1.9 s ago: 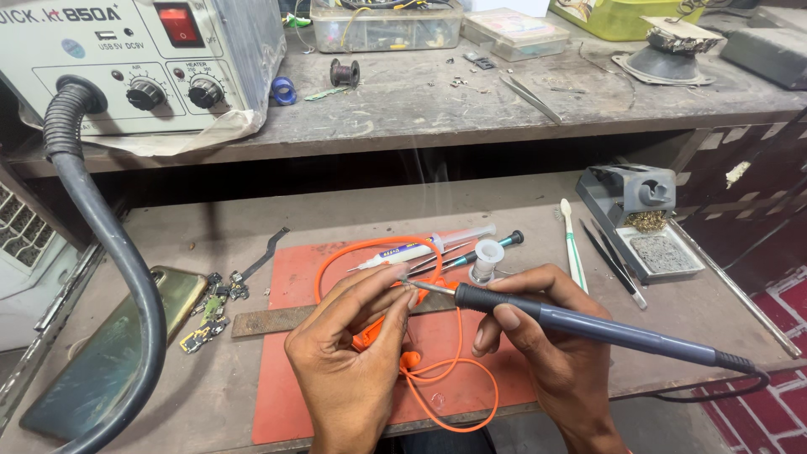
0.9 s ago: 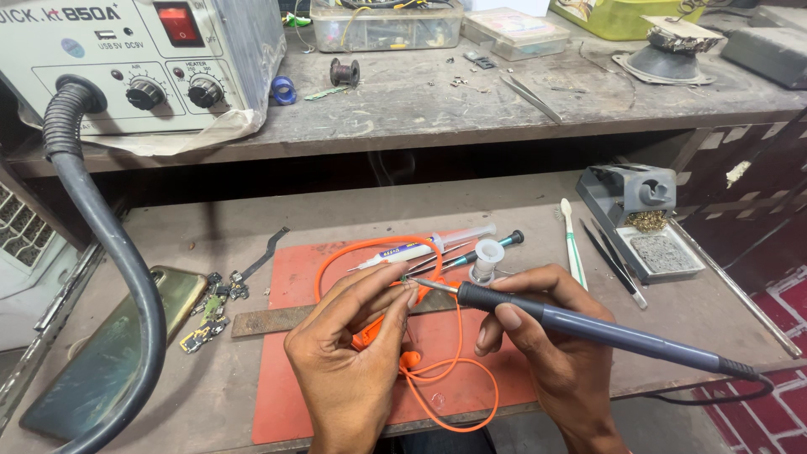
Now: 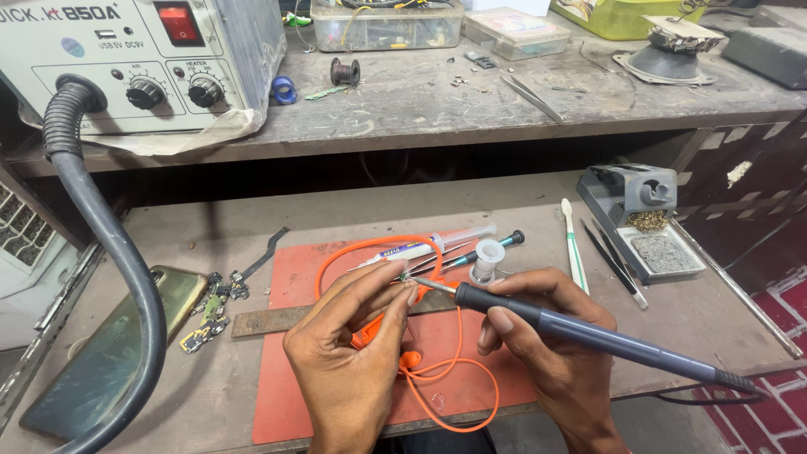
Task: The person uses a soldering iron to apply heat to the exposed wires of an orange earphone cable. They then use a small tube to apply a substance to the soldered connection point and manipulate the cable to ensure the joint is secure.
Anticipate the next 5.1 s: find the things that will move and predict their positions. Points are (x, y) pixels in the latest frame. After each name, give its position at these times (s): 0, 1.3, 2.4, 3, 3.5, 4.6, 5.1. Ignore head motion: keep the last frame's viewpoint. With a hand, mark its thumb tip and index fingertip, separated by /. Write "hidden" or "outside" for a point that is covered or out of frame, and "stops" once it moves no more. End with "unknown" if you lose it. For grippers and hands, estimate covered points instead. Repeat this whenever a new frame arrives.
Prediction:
orange neckband earphones: (375, 330) (383, 321) (384, 320) stops
left hand: (408, 295)/(397, 259) (416, 289)/(405, 251) (415, 287)/(404, 249) stops

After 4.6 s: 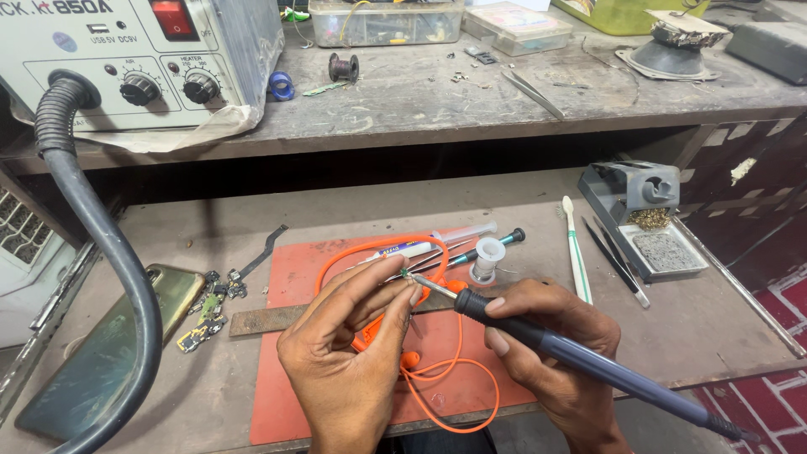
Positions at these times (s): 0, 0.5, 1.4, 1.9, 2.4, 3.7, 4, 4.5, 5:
blue-grey soldering iron: (574, 354) (573, 353) (575, 341) (572, 343) (577, 357) (558, 361) stops
right hand: (492, 335)/(493, 311) (494, 334)/(495, 308) (517, 307)/(506, 292) (515, 319)/(500, 302) (526, 341)/(519, 291) (486, 334)/(492, 303) stops

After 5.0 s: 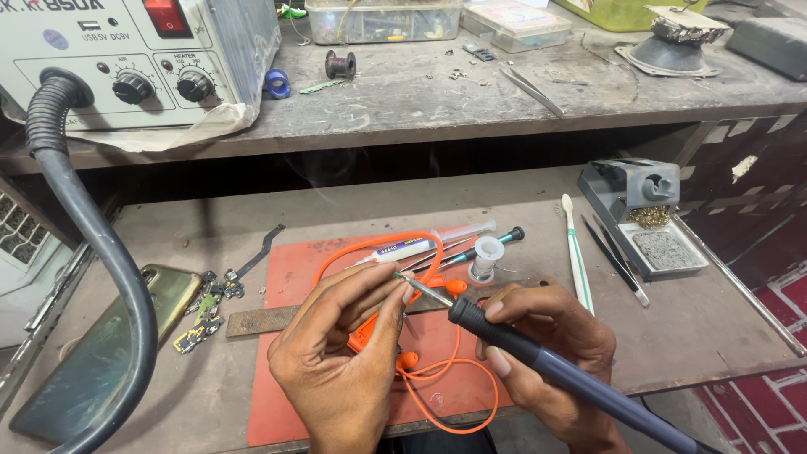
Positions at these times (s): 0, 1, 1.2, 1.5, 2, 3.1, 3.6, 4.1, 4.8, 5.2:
blue-grey soldering iron: (564, 375) (560, 371) (560, 370) (559, 367) (562, 368) (569, 362) (567, 360) (538, 346) (522, 359) (495, 358)
orange neckband earphones: (364, 332) (366, 331) (367, 330) (368, 328) (371, 327) (376, 334) (382, 339) (349, 289) (342, 321) (355, 323)
left hand: (401, 291)/(383, 263) (399, 293)/(382, 267) (399, 292)/(384, 269) (399, 290)/(382, 265) (402, 289)/(385, 261) (410, 298)/(391, 263) (416, 301)/(395, 262) (324, 276)/(324, 213) (284, 296)/(301, 230) (231, 375)/(241, 327)
right hand: (488, 347)/(495, 313) (484, 346)/(492, 314) (487, 344)/(492, 313) (489, 341)/(495, 311) (495, 339)/(500, 307) (510, 331)/(505, 291) (507, 329)/(497, 296) (444, 301)/(437, 254) (410, 290)/(409, 243) (398, 302)/(417, 240)

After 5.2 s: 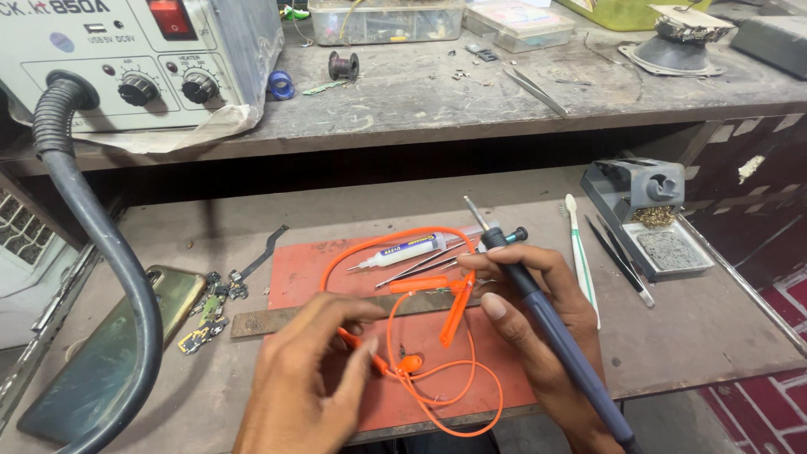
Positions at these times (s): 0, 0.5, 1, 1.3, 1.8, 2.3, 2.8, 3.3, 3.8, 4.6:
orange neckband earphones: (456, 311) (459, 314) (449, 315) (447, 316) (454, 317) (457, 320) (460, 322) (461, 323) (458, 322) (459, 337)
left hand: (367, 347)/(372, 314) (386, 390)/(379, 355) (318, 341)/(320, 310) (265, 334)/(268, 303) (276, 323)/(284, 299) (422, 312)/(426, 275) (434, 305)/(435, 287) (400, 298)/(391, 287) (353, 393)/(346, 381) (401, 317)/(403, 293)
right hand: (489, 297)/(496, 256) (499, 293)/(502, 251) (489, 293)/(503, 254) (486, 293)/(500, 253) (494, 290)/(502, 255) (503, 284)/(505, 252) (500, 288)/(506, 257) (503, 286)/(509, 255) (505, 289)/(510, 256) (503, 290)/(512, 262)

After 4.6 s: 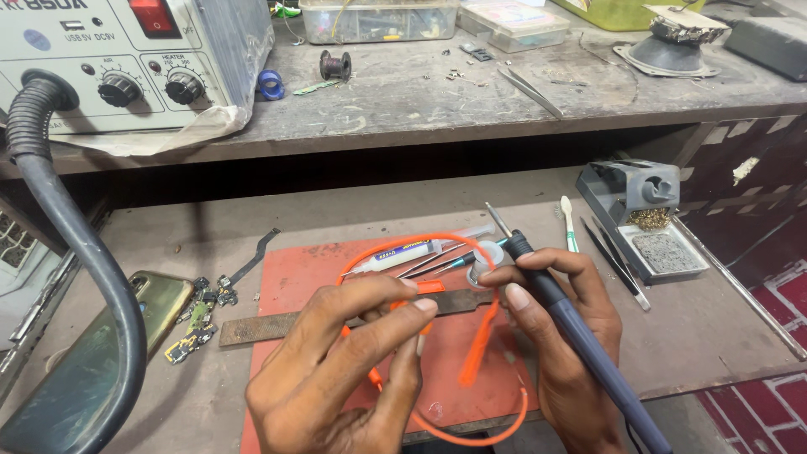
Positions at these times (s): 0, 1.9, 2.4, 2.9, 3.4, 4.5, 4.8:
blue-grey soldering iron: (580, 334) hidden hidden (534, 320) (569, 325) (573, 331) (572, 339)
orange neckband earphones: (478, 347) hidden hidden (432, 316) (436, 333) (451, 319) (451, 333)

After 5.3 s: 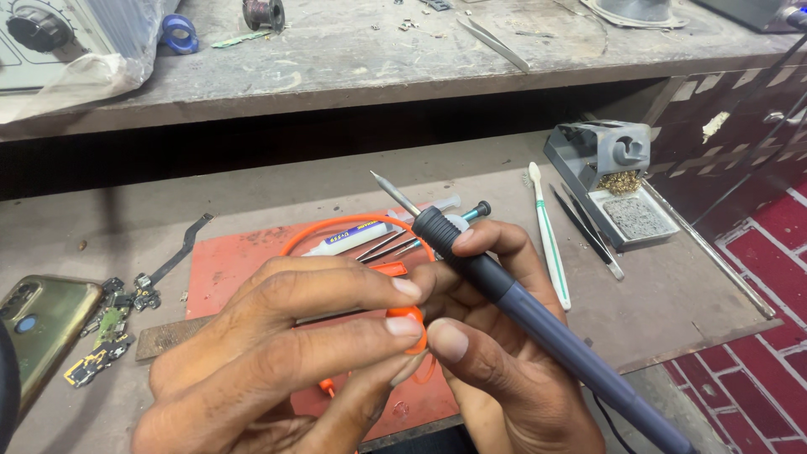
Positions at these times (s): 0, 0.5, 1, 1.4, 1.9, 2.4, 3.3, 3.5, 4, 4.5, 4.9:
blue-grey soldering iron: (540, 323) (537, 314) (536, 317) (557, 327) (613, 329) (650, 329) (622, 312) (658, 305) (711, 276) (668, 266) (635, 288)
orange neckband earphones: (406, 320) (413, 322) (413, 315) (376, 332) (397, 311) (380, 360) (410, 308) (384, 360) stops
left hand: (418, 336)/(404, 320) (426, 340)/(405, 298) (421, 335)/(403, 307) (451, 357)/(435, 335) (489, 415)/(492, 382) (583, 432)/(554, 418) (479, 381)/(461, 360) (341, 368)/(317, 338) (239, 417)/(244, 385) (251, 365)/(257, 334) (289, 332)/(291, 306)
right hand: (447, 340)/(464, 244) (447, 315)/(456, 242) (442, 311)/(456, 243) (492, 307)/(478, 249) (594, 273)/(537, 232) (726, 303)/(586, 236) (647, 250)/(571, 233) (681, 237)/(603, 223) (751, 223)/(676, 226) (672, 219)/(626, 222) (581, 225)/(565, 223)

